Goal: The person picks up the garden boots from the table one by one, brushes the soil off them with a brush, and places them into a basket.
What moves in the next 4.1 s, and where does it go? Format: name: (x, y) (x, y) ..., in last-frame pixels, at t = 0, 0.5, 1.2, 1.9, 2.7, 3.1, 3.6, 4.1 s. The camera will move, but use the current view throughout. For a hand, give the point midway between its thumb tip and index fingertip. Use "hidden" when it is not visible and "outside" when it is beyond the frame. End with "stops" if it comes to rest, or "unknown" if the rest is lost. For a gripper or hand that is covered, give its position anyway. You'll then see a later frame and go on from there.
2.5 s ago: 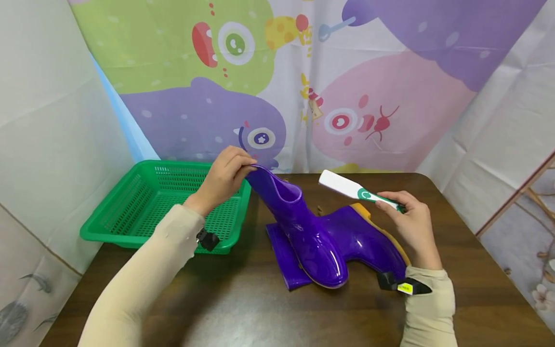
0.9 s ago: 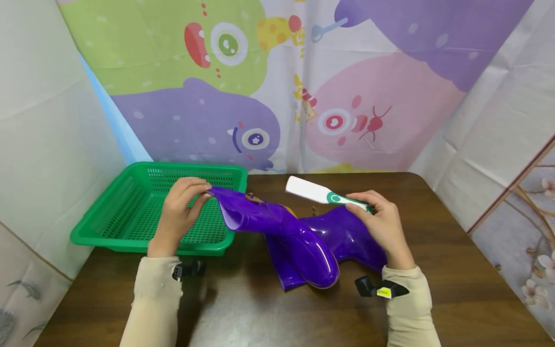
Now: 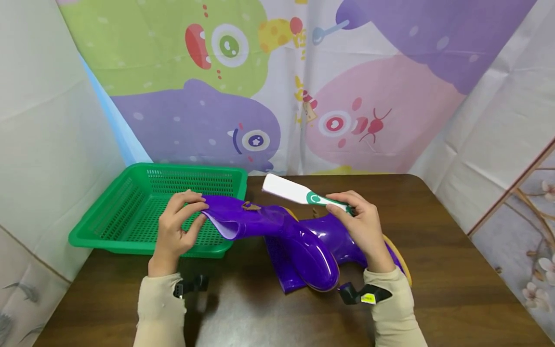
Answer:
white and green brush: (307, 196) (283, 201) (266, 218) (278, 215) (295, 209) (301, 207) (320, 201) (334, 191)
right hand: (322, 200) (300, 204) (283, 217) (293, 214) (308, 209) (314, 208) (332, 202) (347, 196)

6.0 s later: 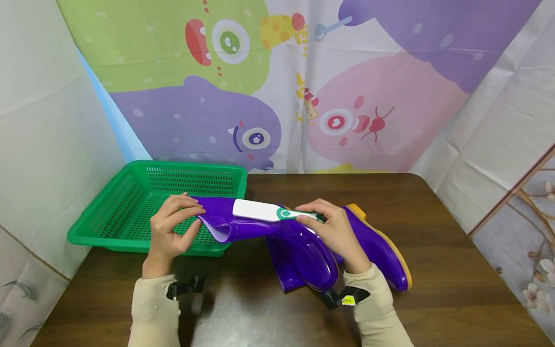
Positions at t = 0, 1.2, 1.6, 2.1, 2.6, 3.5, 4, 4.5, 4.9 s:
white and green brush: (277, 213) (296, 208) (305, 206) (313, 206) (321, 208) (338, 202) (345, 196) (343, 195) (339, 196)
brown clump of soil: hidden (269, 213) (272, 210) (275, 207) (284, 208) (299, 202) stops
right hand: (294, 211) (310, 208) (317, 206) (325, 206) (332, 207) (350, 203) (356, 199) (356, 199) (352, 199)

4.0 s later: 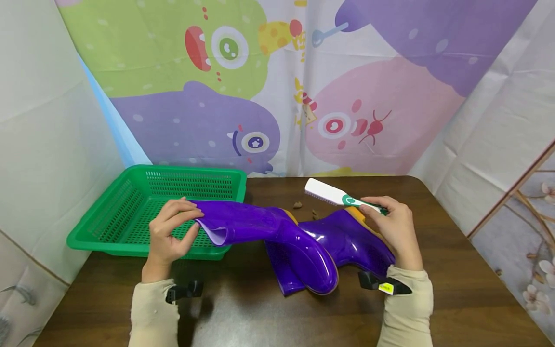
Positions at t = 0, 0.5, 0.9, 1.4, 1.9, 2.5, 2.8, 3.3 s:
purple rubber boot: (274, 227) (275, 228) (276, 227) (280, 227) (291, 232) (298, 229) (300, 226) hidden
white and green brush: (343, 199) (341, 198) (337, 199) (335, 199) (327, 200) (327, 201) (328, 202) hidden
left hand: (203, 216) (205, 217) (209, 213) (217, 202) (235, 190) (260, 176) (270, 168) unknown
right hand: (355, 202) (355, 201) (350, 201) (348, 201) (341, 202) stops

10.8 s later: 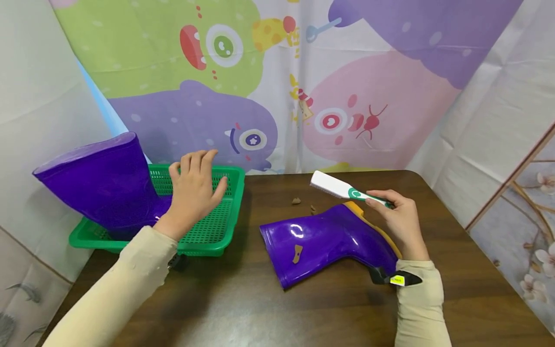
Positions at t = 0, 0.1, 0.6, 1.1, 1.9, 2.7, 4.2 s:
white and green brush: (349, 192) (350, 192) (354, 192) (361, 190) (367, 190) stops
left hand: (222, 164) (228, 169) (264, 197) (278, 215) (282, 226) (277, 225) (285, 212)
right hand: (361, 195) (362, 195) (365, 195) (372, 194) (377, 194) stops

